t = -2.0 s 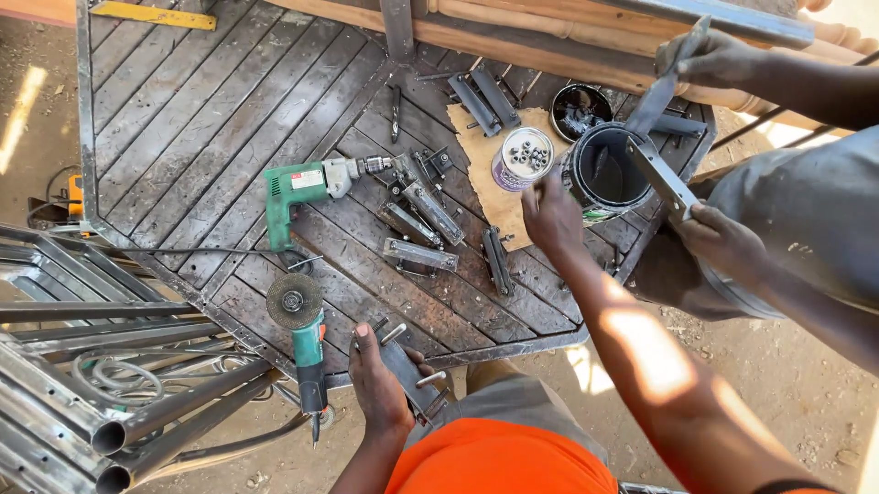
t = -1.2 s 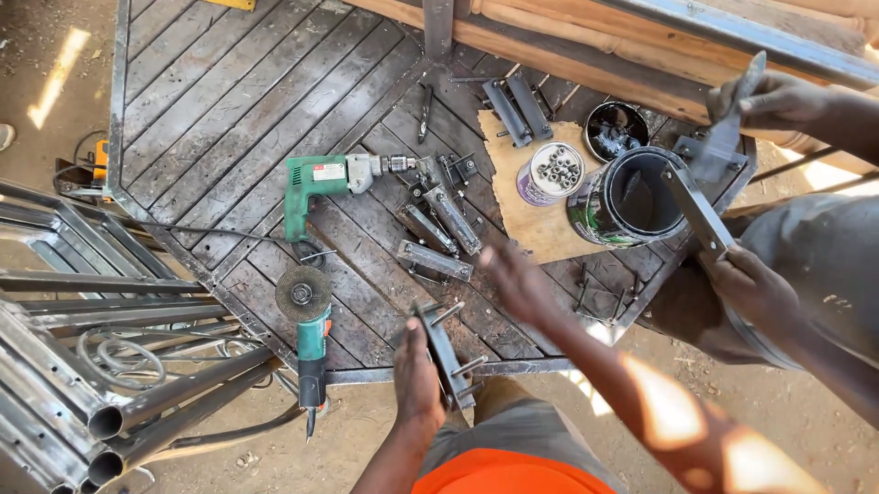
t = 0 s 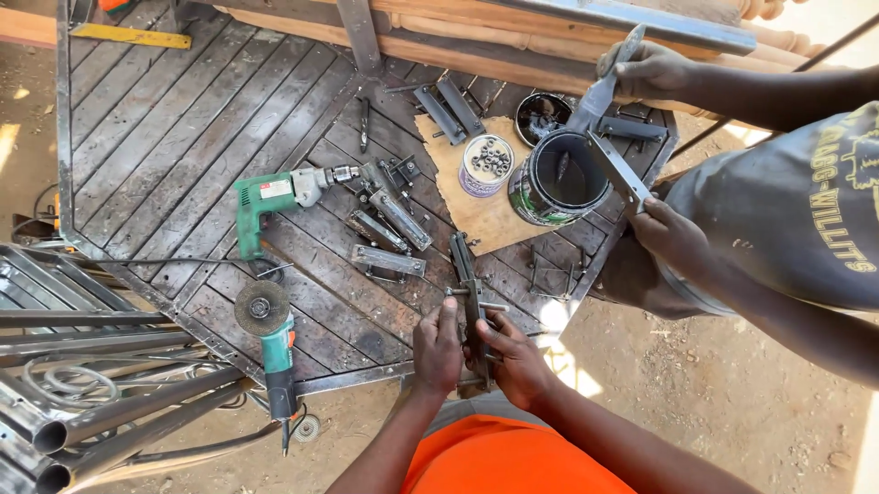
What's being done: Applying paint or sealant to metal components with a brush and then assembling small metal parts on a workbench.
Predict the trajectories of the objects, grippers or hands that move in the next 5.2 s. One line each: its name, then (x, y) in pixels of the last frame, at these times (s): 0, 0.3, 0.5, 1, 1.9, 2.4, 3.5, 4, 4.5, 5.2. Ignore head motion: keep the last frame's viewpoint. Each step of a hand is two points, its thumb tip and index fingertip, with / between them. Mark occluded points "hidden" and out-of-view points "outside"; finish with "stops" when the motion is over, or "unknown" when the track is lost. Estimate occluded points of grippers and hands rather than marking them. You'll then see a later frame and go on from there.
dark metal bracket with bolts: (475, 333) (485, 335) (475, 339) (501, 246) (506, 238) stops
dark metal bracket with bolts: (463, 259) (463, 259) (463, 259) (463, 259) (428, 288) (394, 313) (405, 348) (405, 336) stops
left hand: (448, 299)/(467, 327) (456, 307)/(469, 325) (448, 304)/(436, 293) (450, 309)/(458, 308) (447, 284)/(426, 290) (414, 303)/(397, 311) (409, 328)/(396, 337) (396, 307)/(382, 322) (409, 306)/(392, 326) (410, 297)/(392, 322)
right hand: (479, 322)/(470, 312) (485, 324)/(470, 312) (479, 322)/(446, 327) (497, 271)/(509, 254) (432, 338)/(444, 324) (455, 299)/(444, 308) (428, 307)/(410, 308) (436, 332)/(422, 307) (429, 290)/(409, 283) (429, 314)/(410, 279)

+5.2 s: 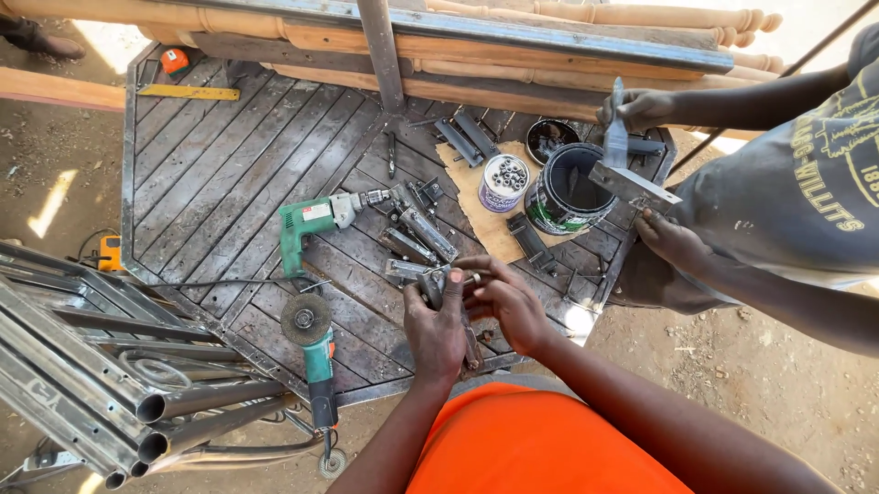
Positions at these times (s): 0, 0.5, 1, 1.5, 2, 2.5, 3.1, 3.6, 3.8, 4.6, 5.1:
dark metal bracket with bolts: (450, 313) (449, 312) (440, 312) (446, 315) (444, 313) (446, 309) (440, 311) (438, 315) (435, 313) (441, 325) (432, 319)
left hand: (462, 268)/(445, 297) (454, 269)/(441, 289) (425, 266)/(420, 288) (431, 265)/(421, 290) (428, 262)/(419, 288) (432, 258)/(423, 280) (427, 258)/(414, 281) (421, 260)/(410, 281) (412, 263)/(405, 285) (421, 284)/(425, 283) (411, 278)/(417, 287)
right hand: (476, 291)/(455, 264) (481, 269)/(453, 268) (477, 328)/(467, 326) (478, 310)/(453, 315) (485, 331)/(462, 321) (476, 319)/(452, 317) (470, 315)/(449, 316) (476, 311)/(449, 313) (478, 326)/(453, 312) (468, 327)/(463, 356) (468, 333)/(453, 345)

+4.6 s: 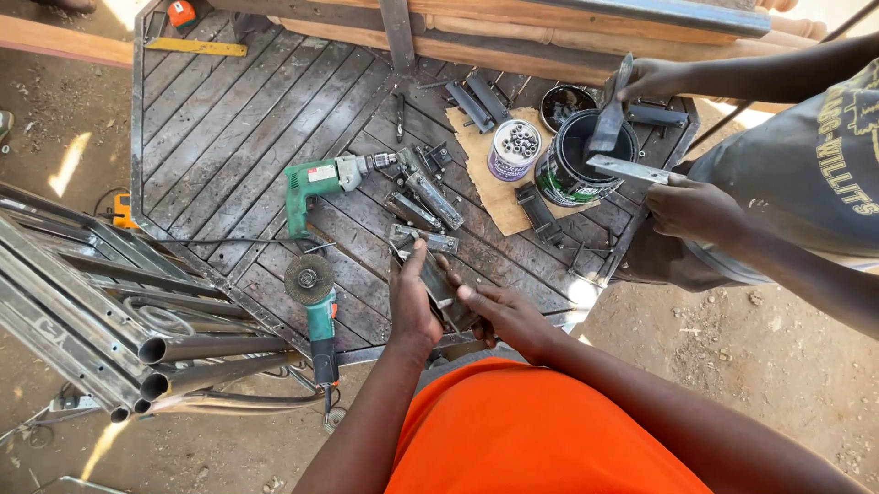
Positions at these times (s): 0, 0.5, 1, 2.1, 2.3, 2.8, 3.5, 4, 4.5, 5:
dark metal bracket with bolts: (439, 287) (430, 280) (427, 271) (417, 261) (415, 256) (406, 246) (407, 242) (358, 280) (349, 313) (370, 283)
left hand: (421, 244)/(426, 244) (410, 237)/(416, 246) (408, 227)/(415, 237) (394, 209)/(403, 218) (393, 207)/(400, 217) (387, 199)/(391, 212) (391, 192)/(396, 203) (340, 238)/(346, 246) (343, 273)/(349, 287) (380, 276)/(362, 257)
right hand: (466, 289)/(459, 318) (466, 296)/(450, 307) (465, 285)/(447, 296) (455, 273)/(435, 282) (461, 266)/(436, 274) (445, 266)/(425, 270) (445, 241)/(423, 263) (449, 261)/(457, 262) (434, 231)/(432, 233) (390, 232)/(382, 250)

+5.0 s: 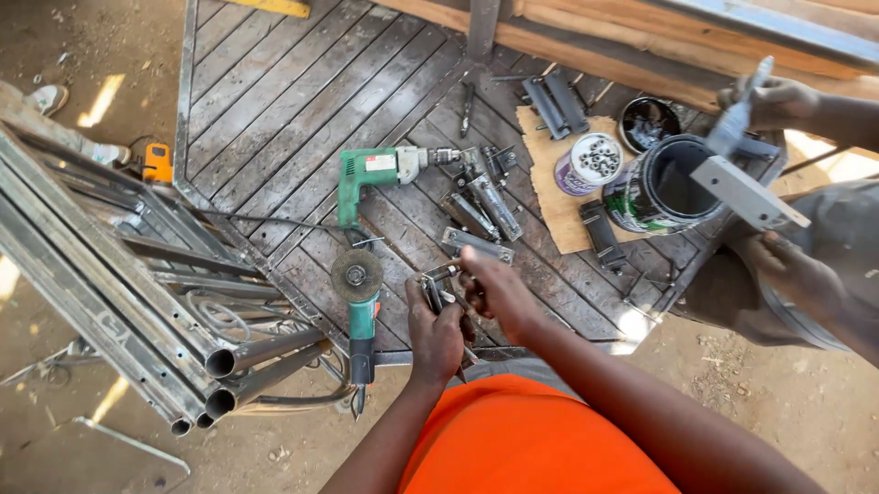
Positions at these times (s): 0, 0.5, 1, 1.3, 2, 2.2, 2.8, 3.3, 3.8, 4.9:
dark metal bracket with bolts: (442, 309) (478, 303) (479, 311) (484, 311) (487, 315) (481, 320) (471, 320) (501, 297) (493, 311) (609, 259)
left hand: (457, 305)/(437, 280) (496, 300)/(486, 266) (503, 302)/(497, 286) (497, 297)/(493, 277) (506, 317)/(491, 277) (499, 325)/(475, 279) (482, 310)/(466, 276) (526, 299)/(499, 260) (517, 287)/(508, 278) (534, 265)/(518, 269)
right hand: (470, 256)/(455, 271) (501, 262)/(480, 273) (519, 278)/(498, 284) (526, 275)/(509, 290) (522, 281)/(499, 275) (519, 301)/(501, 284) (504, 282)/(497, 295) (546, 243)/(528, 254) (614, 151)/(602, 136) (595, 275)/(607, 272)

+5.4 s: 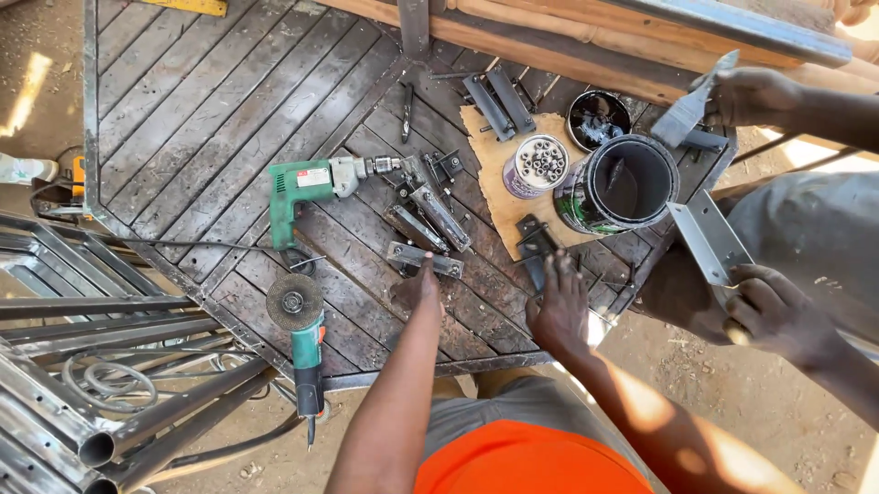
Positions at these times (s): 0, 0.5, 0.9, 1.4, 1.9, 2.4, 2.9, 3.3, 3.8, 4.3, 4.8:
silvery metal bracket with bolts: (424, 261) (430, 280) (448, 318) (442, 335) (416, 353) (402, 361) (397, 349) (392, 339) (386, 344) (390, 327) (397, 342)
left hand: (432, 254)/(418, 286) (414, 298)/(407, 288) (429, 296)/(439, 300) (463, 338)/(443, 320) (416, 325)/(406, 322) (402, 319)/(403, 318) (397, 308)/(402, 312) (396, 305)/(400, 305) (386, 298)/(388, 300) (394, 298)/(402, 300) (399, 323)/(391, 300)
right hand: (530, 305)/(548, 262) (485, 321)/(495, 296) (437, 355)/(454, 323) (449, 384)/(455, 365) (447, 392)/(448, 363) (442, 392)/(429, 399) (447, 375)/(426, 384) (437, 361)/(413, 370) (425, 390)/(397, 369) (437, 334)/(408, 350) (422, 316)/(405, 308)

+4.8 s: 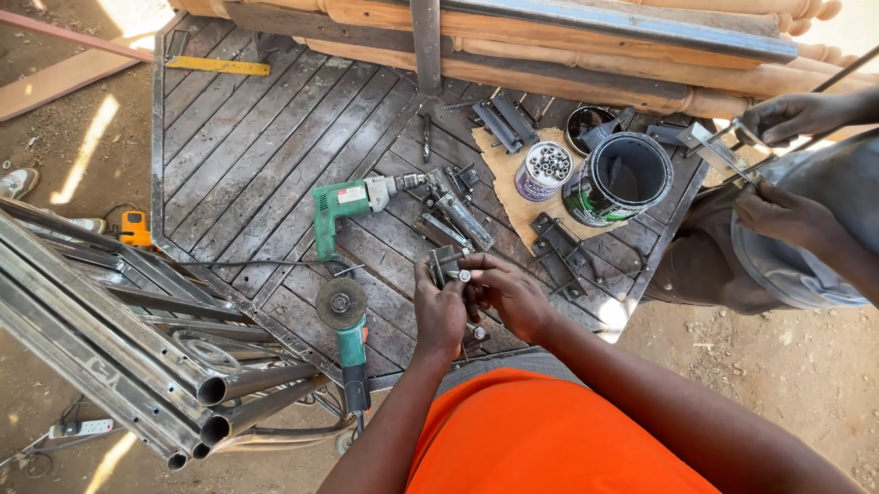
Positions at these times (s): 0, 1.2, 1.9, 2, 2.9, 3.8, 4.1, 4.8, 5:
silvery metal bracket with bolts: (455, 291) (470, 299) (471, 333) (466, 327) (480, 324) (473, 315) (466, 313) (446, 299) (449, 298)
left hand: (454, 276)/(445, 260) (472, 288)/(467, 273) (490, 300)/(463, 300) (481, 292)/(457, 299) (498, 288)/(473, 295) (485, 281)/(463, 289) (479, 278)/(454, 287) (439, 258)/(417, 276) (453, 253)/(427, 271)
right hand: (472, 271)/(456, 267) (486, 254)/(470, 264) (489, 300)/(471, 314) (485, 319)/(469, 313) (505, 275)/(479, 279) (503, 289)/(481, 278) (498, 271)/(477, 296) (501, 316)/(491, 321) (480, 289)/(471, 311)

